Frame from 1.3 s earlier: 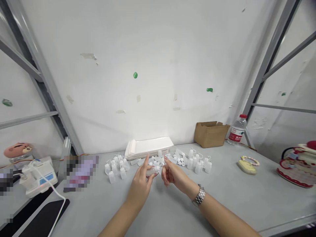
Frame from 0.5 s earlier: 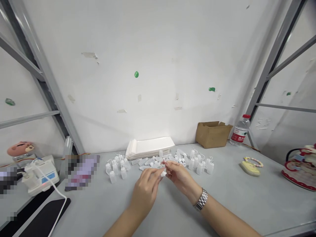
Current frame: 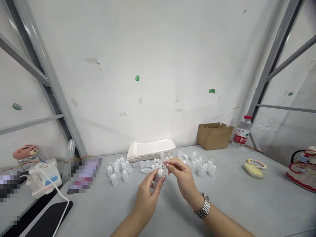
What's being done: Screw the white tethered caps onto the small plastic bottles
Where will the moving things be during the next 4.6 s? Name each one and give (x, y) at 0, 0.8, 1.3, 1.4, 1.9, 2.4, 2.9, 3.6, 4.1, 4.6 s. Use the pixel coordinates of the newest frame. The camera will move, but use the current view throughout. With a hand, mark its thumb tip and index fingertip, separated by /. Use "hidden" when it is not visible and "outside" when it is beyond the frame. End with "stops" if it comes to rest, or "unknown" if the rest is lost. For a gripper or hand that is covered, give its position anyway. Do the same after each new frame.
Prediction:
left hand: (163, 178)/(163, 171) (161, 177)/(160, 167) (158, 179)/(162, 164) (158, 178)/(162, 164) (158, 179)/(163, 166) (158, 179)/(163, 166) (157, 178)/(161, 165) (156, 179)/(161, 167) (156, 180)/(161, 170) (157, 177)/(161, 166)
right hand: (167, 165)/(165, 165) (168, 164)/(166, 165) (169, 163)/(168, 166) (170, 163)/(168, 166) (170, 161)/(169, 163) (168, 164)/(167, 163) (167, 166)/(165, 167) (165, 165)/(165, 170) (164, 167)/(163, 172) (167, 163)/(164, 167)

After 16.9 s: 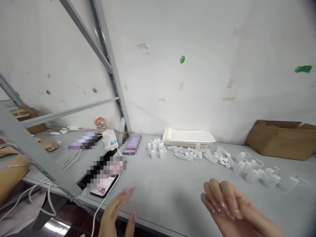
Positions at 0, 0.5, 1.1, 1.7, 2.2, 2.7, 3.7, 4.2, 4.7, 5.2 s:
small translucent plastic bottle: hidden hidden hidden hidden (190, 159) (199, 152) (198, 155) (193, 161) (191, 165) (190, 166)
left hand: (125, 205)/(121, 187) (120, 179)/(109, 168) (132, 178)/(124, 165) (179, 158)/(181, 153) (181, 161)/(183, 157) (183, 157)/(185, 158) (124, 123)/(123, 121) (109, 127)/(105, 128) (110, 130)/(108, 129) (111, 130)/(109, 130)

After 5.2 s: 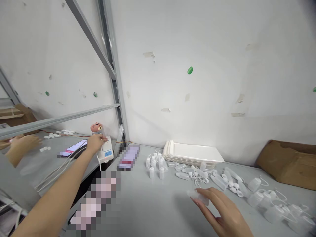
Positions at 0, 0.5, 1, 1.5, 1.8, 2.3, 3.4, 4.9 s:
small translucent plastic bottle: (199, 197) (199, 198) (196, 197) (197, 199) (199, 198) (199, 201) (197, 203) (202, 189)
left hand: (108, 139)/(105, 138) (107, 138)/(105, 136) (108, 138)/(105, 137) (108, 138)/(105, 138) (106, 139)/(104, 136) (107, 139)/(104, 138) (86, 172)/(88, 159) (201, 179)/(202, 176)
right hand: (199, 202)/(197, 193) (200, 202)/(197, 193) (198, 201)/(195, 193) (199, 203)/(196, 195) (199, 202)/(197, 194) (201, 204)/(197, 196) (197, 207)/(194, 199) (204, 179)/(199, 191)

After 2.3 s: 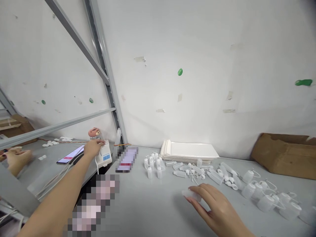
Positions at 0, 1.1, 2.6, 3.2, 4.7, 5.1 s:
small translucent plastic bottle: (193, 196) (191, 198) (196, 185) (176, 177) (185, 185) (190, 190)
white tethered cap: hidden hidden hidden (202, 186) (196, 178) (196, 184)
left hand: (105, 143)/(102, 142) (85, 176)/(86, 164) (194, 175)/(196, 172) (176, 164)/(175, 165) (195, 179)/(191, 191) (202, 190)/(199, 201)
right hand: (194, 198)/(191, 192) (191, 201)/(188, 194) (198, 175)/(195, 186) (202, 188)/(202, 186) (197, 179)/(195, 181) (196, 183)/(194, 185)

